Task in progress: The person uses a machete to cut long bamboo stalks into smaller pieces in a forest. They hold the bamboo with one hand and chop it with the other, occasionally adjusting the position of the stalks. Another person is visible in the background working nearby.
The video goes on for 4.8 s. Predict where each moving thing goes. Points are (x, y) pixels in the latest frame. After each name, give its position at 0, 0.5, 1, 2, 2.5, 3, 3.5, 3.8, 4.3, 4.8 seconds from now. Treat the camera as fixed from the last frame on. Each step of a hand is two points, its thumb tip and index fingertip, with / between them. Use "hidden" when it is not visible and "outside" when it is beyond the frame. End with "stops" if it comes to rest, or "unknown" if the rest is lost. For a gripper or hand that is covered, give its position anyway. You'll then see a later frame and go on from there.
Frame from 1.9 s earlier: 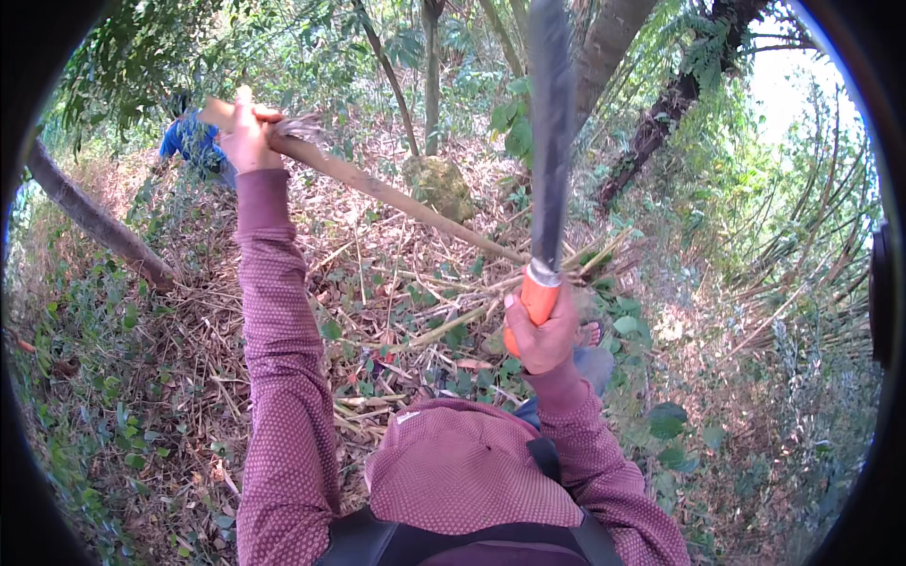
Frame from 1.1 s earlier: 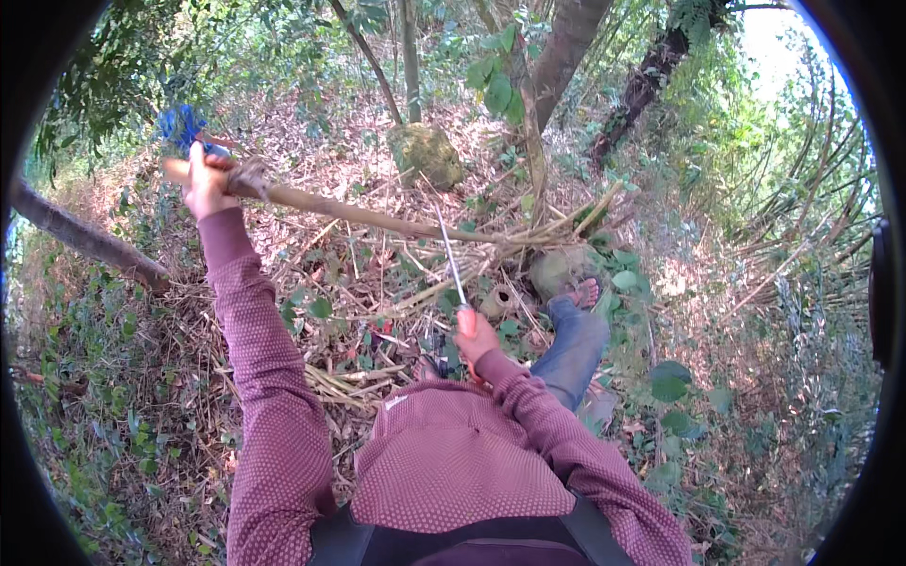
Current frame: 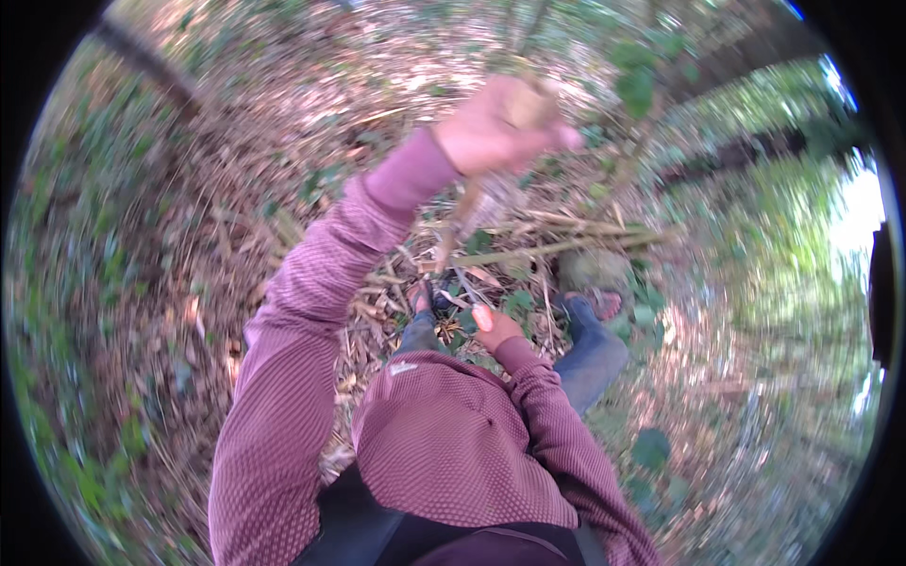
machete with orange handle: (470, 293) (488, 268) (502, 274) (654, 274) (617, 280) (793, 283) (576, 257) (668, 206) (549, 274) (695, 244)
short tan bamboo stalk: (474, 191) (267, 300) hidden hidden hidden hidden hidden hidden hidden hidden
green bamboo stalk: hidden hidden hidden (524, 169) (490, 77) (540, 87) outside (439, 7) (432, 67) (427, 121)
left hand: (561, 119)/(530, 124) (249, 228)/(244, 236) (384, 270)/(383, 259) (412, 110)/(435, 108) outside outside unknown
right hand: (478, 334)/(487, 323) (511, 325)/(516, 317) (517, 334)/(524, 322) (593, 362)/(606, 344) (567, 355)/(581, 342) (679, 292)/(700, 281) (549, 315)/(556, 303) (616, 287)/(635, 269) (530, 325)/(534, 316) (611, 332)/(633, 311)

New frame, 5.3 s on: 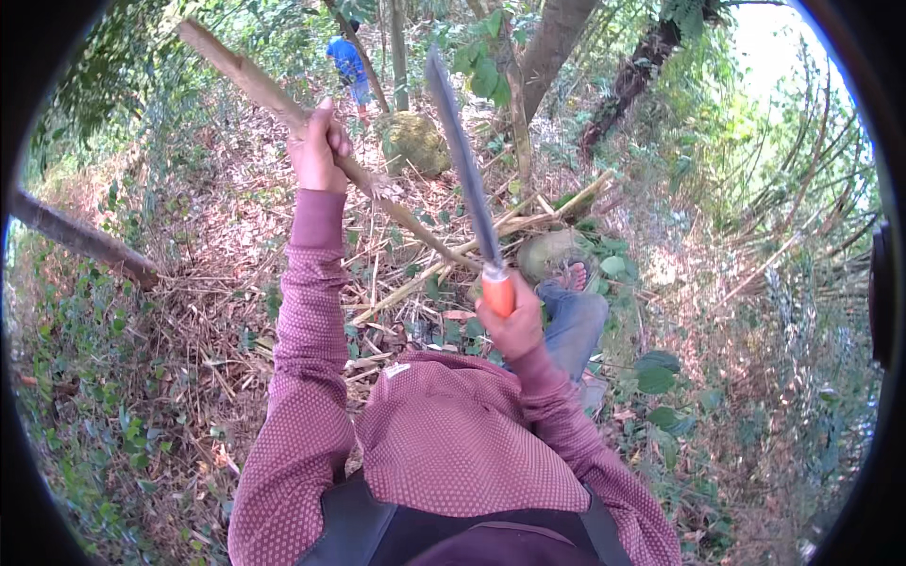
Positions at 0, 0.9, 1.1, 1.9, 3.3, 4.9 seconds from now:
machete with orange handle: (473, 198) (521, 220) (510, 160) (534, 168) (612, 236) (597, 287)
green bamboo stalk: (354, 173) (371, 112) (373, 147) (404, 118) (441, 182) (489, 170)
left hand: (323, 95)/(318, 116) (320, 72)/(329, 96) (333, 83)/(334, 107) (347, 54)/(343, 84) (290, 113)/(303, 121) (427, 66)/(427, 71)
right hand: (486, 303)/(497, 280) (523, 269)/(536, 248) (514, 283)/(530, 257) (544, 295)/(554, 272) (624, 295)/(621, 284) (594, 335)/(590, 332)

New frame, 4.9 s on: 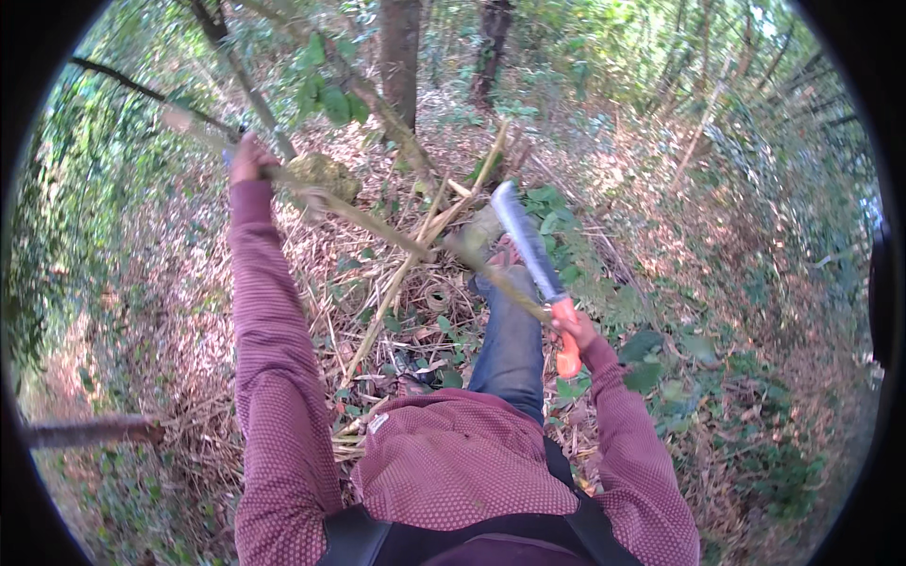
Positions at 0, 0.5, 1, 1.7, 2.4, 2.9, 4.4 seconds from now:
machete with orange handle: (538, 269) (412, 203) (254, 368) (435, 214) (434, 241) (421, 221) (573, 191)
green bamboo stalk: (368, 222) (334, 295) (266, 481) hidden hidden hidden hidden
long yellow-green bamboo stalk: (389, 297) (389, 297) (389, 297) (389, 297) (389, 297) (389, 297) (341, 300)
left hand: (259, 146)/(262, 151) (329, 294)/(322, 267) (245, 478)/(243, 474) (420, 440)/(410, 433) (457, 391)/(433, 387) (448, 412)/(433, 411) (222, 332)/(235, 340)
right hand: (555, 320)/(551, 316) (450, 274)/(450, 262) (321, 405)/(310, 392) (485, 250)/(485, 237) (451, 239)/(445, 231) (469, 212)/(460, 196) (591, 278)/(603, 255)

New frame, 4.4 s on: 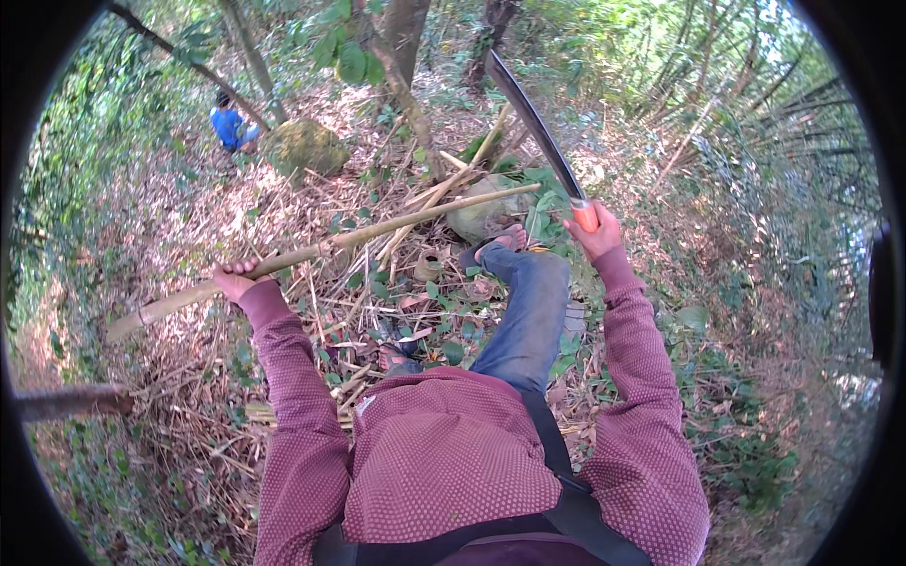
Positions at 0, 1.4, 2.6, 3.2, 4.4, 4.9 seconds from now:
machete with orange handle: (549, 150) (579, 158) (547, 116) (515, 220) (593, 171) (642, 199)
long yellow-green bamboo stalk: (328, 246) (342, 171) (345, 178) (351, 195) (384, 166) (390, 166)
left hand: (216, 265)/(230, 271) (330, 124)/(342, 139) (367, 126)/(381, 137) (363, 128)/(385, 142) (452, 100)/(457, 121) (452, 98)/(456, 118)
right hand: (563, 224)/(574, 207) (545, 228)/(553, 212) (533, 188)/(547, 176) (503, 253)/(514, 241) (544, 250)/(553, 245) (553, 253)/(563, 241)

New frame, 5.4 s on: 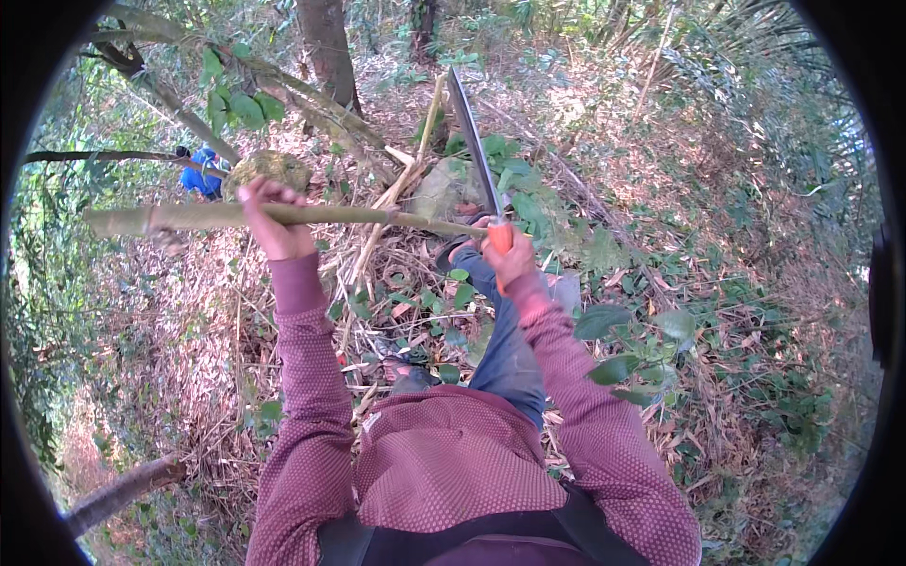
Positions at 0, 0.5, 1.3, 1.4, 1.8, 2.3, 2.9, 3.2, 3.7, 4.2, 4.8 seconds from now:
machete with orange handle: (480, 167) (400, 260) (354, 333) (376, 300) (233, 221) (178, 398) (410, 237) (446, 189) (467, 152) stops
long yellow-green bamboo stalk: (304, 214) (233, 319) (216, 332) (226, 350) (249, 409) (236, 473) (352, 452) hidden hidden hidden hidden
bent split bamboo piece: hidden hidden hidden hidden hidden hidden (404, 214) (404, 214) (404, 214) (419, 214) (464, 240)
forked bamboo branch with split end: (399, 181) (399, 181) (399, 181) (399, 181) (399, 181) (399, 181) (399, 181) (399, 181) (399, 181) (399, 181) (390, 201)
left hand: (236, 190)/(258, 179) (94, 327)/(110, 312) (148, 279)/(153, 279) (120, 371)/(128, 362) (227, 387)/(223, 377) (235, 459)/(222, 458) (344, 448)/(338, 447) (365, 321)/(358, 318) (384, 247)/(372, 238) (389, 253)/(385, 246) (373, 227)/(360, 221)
right hand: (485, 247)/(490, 230) (459, 318)/(446, 305) (376, 374)/(384, 364) (395, 343)/(395, 344) (286, 279)/(286, 260) (211, 425)/(194, 411) (430, 288)/(428, 276) (454, 230)/(457, 221) (474, 200)/(475, 194) stops

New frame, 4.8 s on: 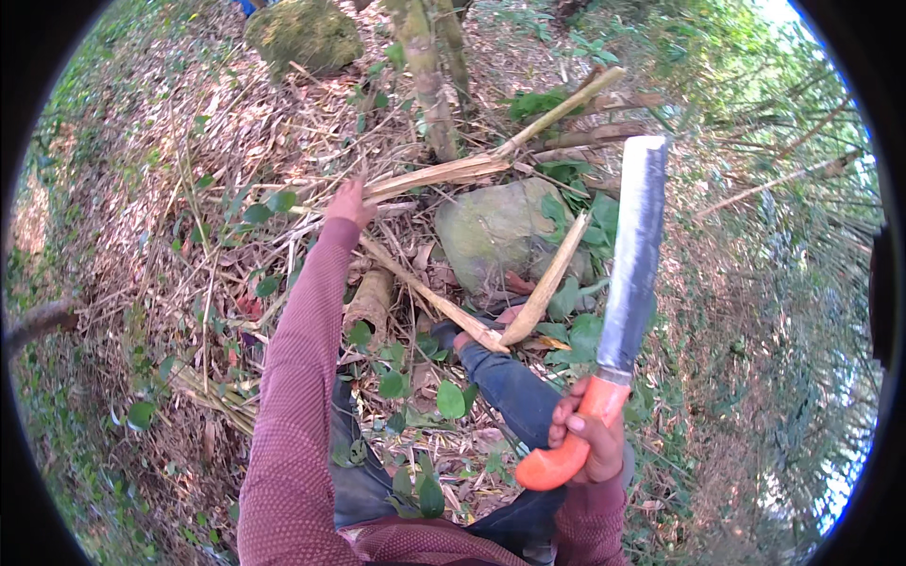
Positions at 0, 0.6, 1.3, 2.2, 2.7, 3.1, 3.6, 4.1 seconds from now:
machete with orange handle: (626, 311) (626, 329) outside hidden hidden (729, 556) (736, 535) (752, 516)
forked bamboo branch with split end: (425, 175) (425, 199) outside outside outside outside outside outside
left hand: (376, 203)/(363, 181) (375, 248)/(366, 229) (406, 547)/(394, 475) (220, 374)/(237, 393) (259, 393)/(279, 423) (192, 356)/(211, 378) (176, 366)/(197, 385) (156, 379)/(179, 405)
right hand: (575, 422)/(580, 388) (567, 413)/(572, 383) outside unknown

